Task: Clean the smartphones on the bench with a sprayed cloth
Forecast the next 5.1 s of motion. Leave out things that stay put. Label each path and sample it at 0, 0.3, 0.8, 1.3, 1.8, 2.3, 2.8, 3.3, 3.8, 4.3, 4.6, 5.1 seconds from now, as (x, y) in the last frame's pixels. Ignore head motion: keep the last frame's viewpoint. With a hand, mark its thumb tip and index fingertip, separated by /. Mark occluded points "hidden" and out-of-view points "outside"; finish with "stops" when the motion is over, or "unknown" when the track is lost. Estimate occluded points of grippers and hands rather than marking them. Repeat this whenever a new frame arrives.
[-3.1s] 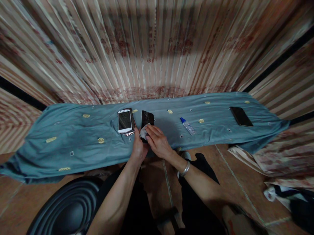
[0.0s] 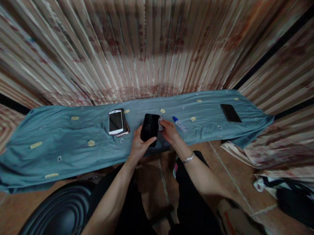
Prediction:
blue-purple gradient smartphone: (150, 129) (149, 129) (145, 128) (155, 134) (151, 134) (150, 136) (151, 136) (148, 134) stops
small grey cleaning cloth: (160, 123) (158, 124) (148, 128) (157, 120) (155, 121) (151, 121) (151, 123) (153, 122) (151, 124) (148, 125) stops
left hand: (155, 137)/(146, 126) (158, 141)/(146, 127) (152, 135)/(150, 129) (157, 141)/(159, 140) (151, 136)/(156, 140) (150, 134)/(154, 138) (149, 134)/(155, 137) (146, 132)/(153, 135) (145, 131)/(153, 134) (145, 131)/(151, 134) (145, 130)/(149, 134) (147, 131)/(150, 131)
right hand: (159, 121)/(159, 122) (156, 121)/(155, 122) (150, 133)/(145, 122) (156, 123)/(153, 114) (155, 122)/(152, 116) (154, 126)/(151, 115) (155, 126)/(150, 117) (155, 126)/(151, 116) (154, 128)/(149, 117) (152, 130)/(146, 118) stops

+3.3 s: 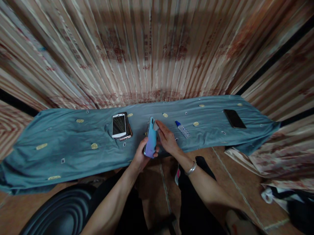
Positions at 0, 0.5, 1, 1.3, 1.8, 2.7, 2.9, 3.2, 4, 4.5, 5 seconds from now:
blue-purple gradient smartphone: (151, 138) (151, 138) (151, 137) (150, 137) (152, 138) (140, 129) (138, 128) (137, 128) (147, 132) (156, 136) (162, 141)
small grey cleaning cloth: (156, 126) (154, 128) (151, 129) (151, 130) (151, 130) (145, 146) (144, 147) (145, 147) (152, 136) (158, 129) (164, 124)
left hand: (149, 136)/(156, 139) (149, 136)/(156, 139) (148, 135)/(154, 138) (148, 135)/(152, 138) (150, 135)/(153, 135) (140, 130)/(147, 134) (137, 129)/(145, 132) (133, 129)/(143, 129) (147, 135)/(150, 134) (157, 139)/(160, 138) (162, 143)/(169, 146)
right hand: (159, 130)/(154, 121) (157, 133)/(152, 122) (155, 134)/(149, 123) (154, 136)/(148, 124) (154, 136)/(149, 124) (147, 147)/(141, 139) (147, 148)/(140, 141) (147, 148)/(140, 142) (153, 137)/(147, 132) (159, 129)/(154, 126) (165, 124)/(160, 120)

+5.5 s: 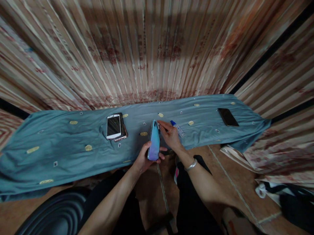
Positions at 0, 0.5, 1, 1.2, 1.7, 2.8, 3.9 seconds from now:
blue-purple gradient smartphone: (155, 140) (154, 140) (153, 141) (150, 139) (153, 141) (147, 138) (145, 136)
small grey cleaning cloth: (158, 125) (157, 125) (155, 125) (155, 125) (154, 125) (146, 131) (142, 134)
left hand: (152, 141)/(161, 144) (152, 141)/(161, 146) (151, 141)/(159, 145) (149, 140)/(156, 144) (151, 142)/(159, 146) (145, 138)/(153, 145) (143, 137)/(148, 137)
right hand: (160, 126)/(155, 122) (159, 126)/(154, 121) (157, 130)/(150, 122) (154, 133)/(147, 126) (158, 128)/(151, 121) (151, 137)/(142, 128) (148, 141)/(137, 133)

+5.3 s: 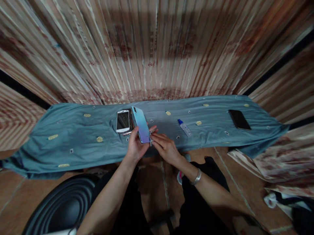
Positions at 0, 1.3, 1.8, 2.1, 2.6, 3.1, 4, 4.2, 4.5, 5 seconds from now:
blue-purple gradient smartphone: (141, 125) (163, 140) (160, 139) (157, 135) (158, 139) (154, 137) (163, 139) (162, 138) (160, 136) (160, 136)
small grey cleaning cloth: (151, 140) (170, 126) (166, 122) (165, 124) (160, 121) (155, 124) (166, 121) (165, 122) (165, 123) (166, 126)
left hand: (138, 126)/(149, 124) (165, 145)/(165, 136) (161, 140)/(166, 142) (155, 136)/(164, 139) (157, 138)/(165, 141) (152, 136)/(158, 139) (161, 138)/(170, 144) (160, 138)/(170, 142) (158, 136)/(168, 139) (159, 137)/(165, 137)
right hand: (153, 142)/(147, 136) (170, 120)/(165, 119) (168, 123)/(163, 118) (165, 122)/(161, 118) (162, 125)/(157, 119) (158, 131)/(151, 124) (168, 124)/(162, 118) stops

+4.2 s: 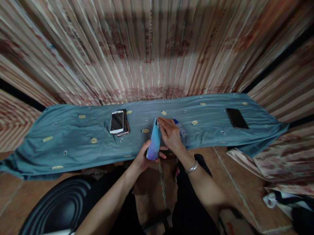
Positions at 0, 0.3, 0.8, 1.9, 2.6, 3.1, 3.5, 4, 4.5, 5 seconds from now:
blue-purple gradient smartphone: (155, 140) (152, 138) (152, 138) (150, 134) (151, 134) (143, 128) (140, 128) (137, 128) (146, 133) (156, 138)
small grey cleaning cloth: (158, 123) (158, 124) (160, 127) (156, 122) (151, 121) (139, 139) (140, 143) (142, 143) (149, 130) (159, 123)
left hand: (151, 140)/(162, 144) (149, 138)/(160, 141) (150, 139)/(158, 139) (146, 136)/(152, 135) (147, 136)/(152, 135) (137, 131)/(142, 132) (137, 130)/(141, 135) (132, 128)/(141, 130) (144, 134)/(149, 133) (154, 139)/(158, 140)
right hand: (161, 125)/(155, 119) (161, 125)/(155, 120) (159, 124)/(156, 121) (157, 128)/(152, 119) (153, 134)/(147, 121) (144, 146)/(134, 137) (142, 147)/(137, 143) (144, 148)/(138, 144) (152, 137)/(145, 129) (160, 125)/(155, 118)

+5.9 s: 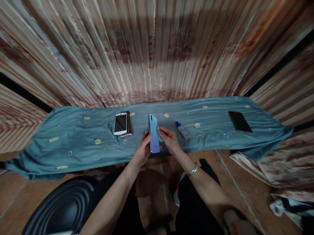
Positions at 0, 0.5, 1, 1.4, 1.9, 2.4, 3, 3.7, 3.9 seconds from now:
blue-purple gradient smartphone: (154, 134) (153, 136) (148, 138) (143, 137) (156, 141) (162, 148) (158, 144) (162, 146) (159, 144)
small grey cleaning cloth: (159, 133) (157, 136) (155, 151) (160, 153) (156, 142) (161, 133) (157, 130) (159, 128) (157, 129)
left hand: (152, 135)/(153, 132) (154, 136)/(154, 129) (147, 133)/(148, 131) (140, 129)/(140, 131) (156, 139)/(158, 135) (167, 151)/(165, 138) (157, 143)/(160, 137) (162, 145)/(165, 139) (159, 142)/(162, 136)
right hand: (157, 130)/(155, 129) (154, 134)/(153, 133) (152, 144)/(150, 141) (157, 147)/(153, 143) (160, 144)/(151, 134) (163, 134)/(156, 125) (160, 136)/(153, 126) (164, 134)/(155, 124) (161, 137)/(153, 127)

